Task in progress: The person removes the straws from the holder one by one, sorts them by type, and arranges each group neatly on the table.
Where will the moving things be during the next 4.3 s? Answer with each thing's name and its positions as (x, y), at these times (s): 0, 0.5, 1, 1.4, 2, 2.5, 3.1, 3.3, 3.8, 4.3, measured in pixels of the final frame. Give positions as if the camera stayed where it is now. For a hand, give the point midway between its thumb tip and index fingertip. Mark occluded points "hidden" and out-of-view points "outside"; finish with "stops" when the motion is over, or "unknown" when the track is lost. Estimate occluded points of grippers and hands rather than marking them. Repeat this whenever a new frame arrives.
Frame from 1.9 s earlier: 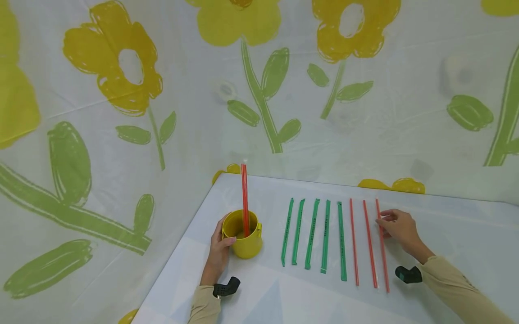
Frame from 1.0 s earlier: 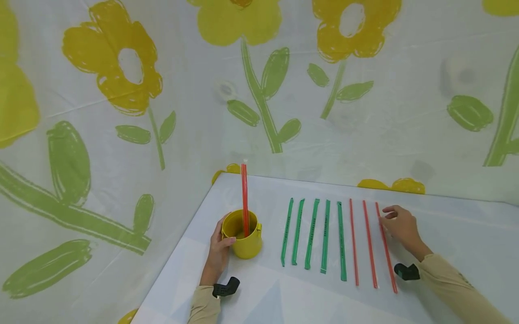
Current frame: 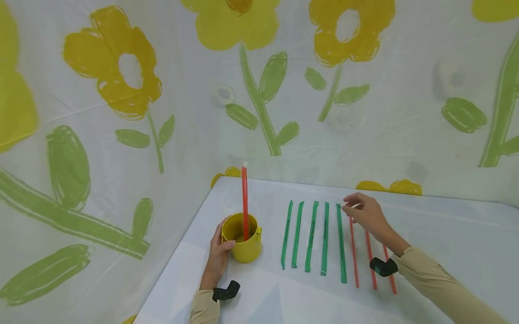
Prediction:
red wrapped straw: (247, 202) (247, 202) (247, 202) (247, 202) (247, 202) (247, 202) (246, 203) (247, 203) (251, 198) (258, 190)
right hand: (343, 205) (323, 198) (300, 193) (286, 191) (270, 192) (256, 195) (243, 198) (244, 199) (248, 193) (256, 185)

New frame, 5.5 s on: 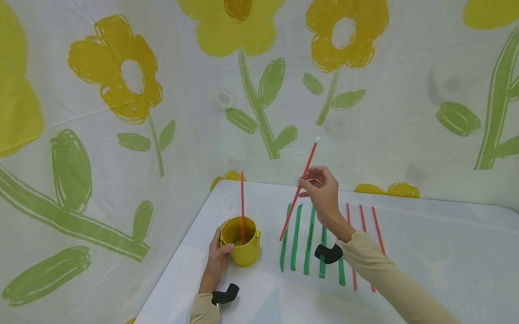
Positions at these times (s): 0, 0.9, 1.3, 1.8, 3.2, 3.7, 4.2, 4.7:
red wrapped straw: (298, 191) (329, 208) (341, 217) (352, 227) (379, 247) (389, 252) (397, 254) (402, 256)
right hand: (303, 175) (331, 188) (343, 194) (353, 201) (377, 221) (386, 226) (394, 230) (397, 234)

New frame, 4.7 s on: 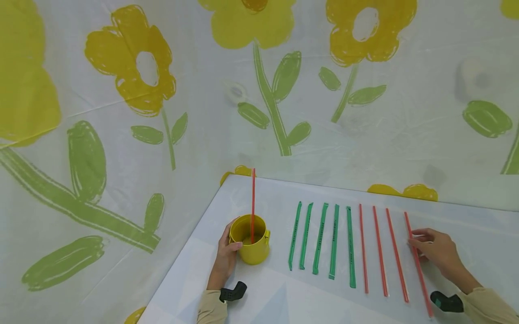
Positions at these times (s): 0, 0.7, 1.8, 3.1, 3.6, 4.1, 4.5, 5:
right hand: (413, 238) (412, 237) (397, 223) (361, 209) (344, 205) (322, 202) (309, 199) (287, 195)

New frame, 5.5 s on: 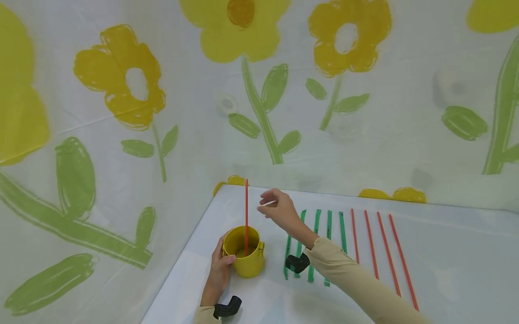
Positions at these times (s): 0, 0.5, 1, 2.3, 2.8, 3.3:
red wrapped straw: (247, 217) (247, 217) (266, 201) (359, 233) (391, 244) (419, 260)
right hand: (257, 203) (244, 209) (268, 184) (357, 205) (387, 217) (415, 237)

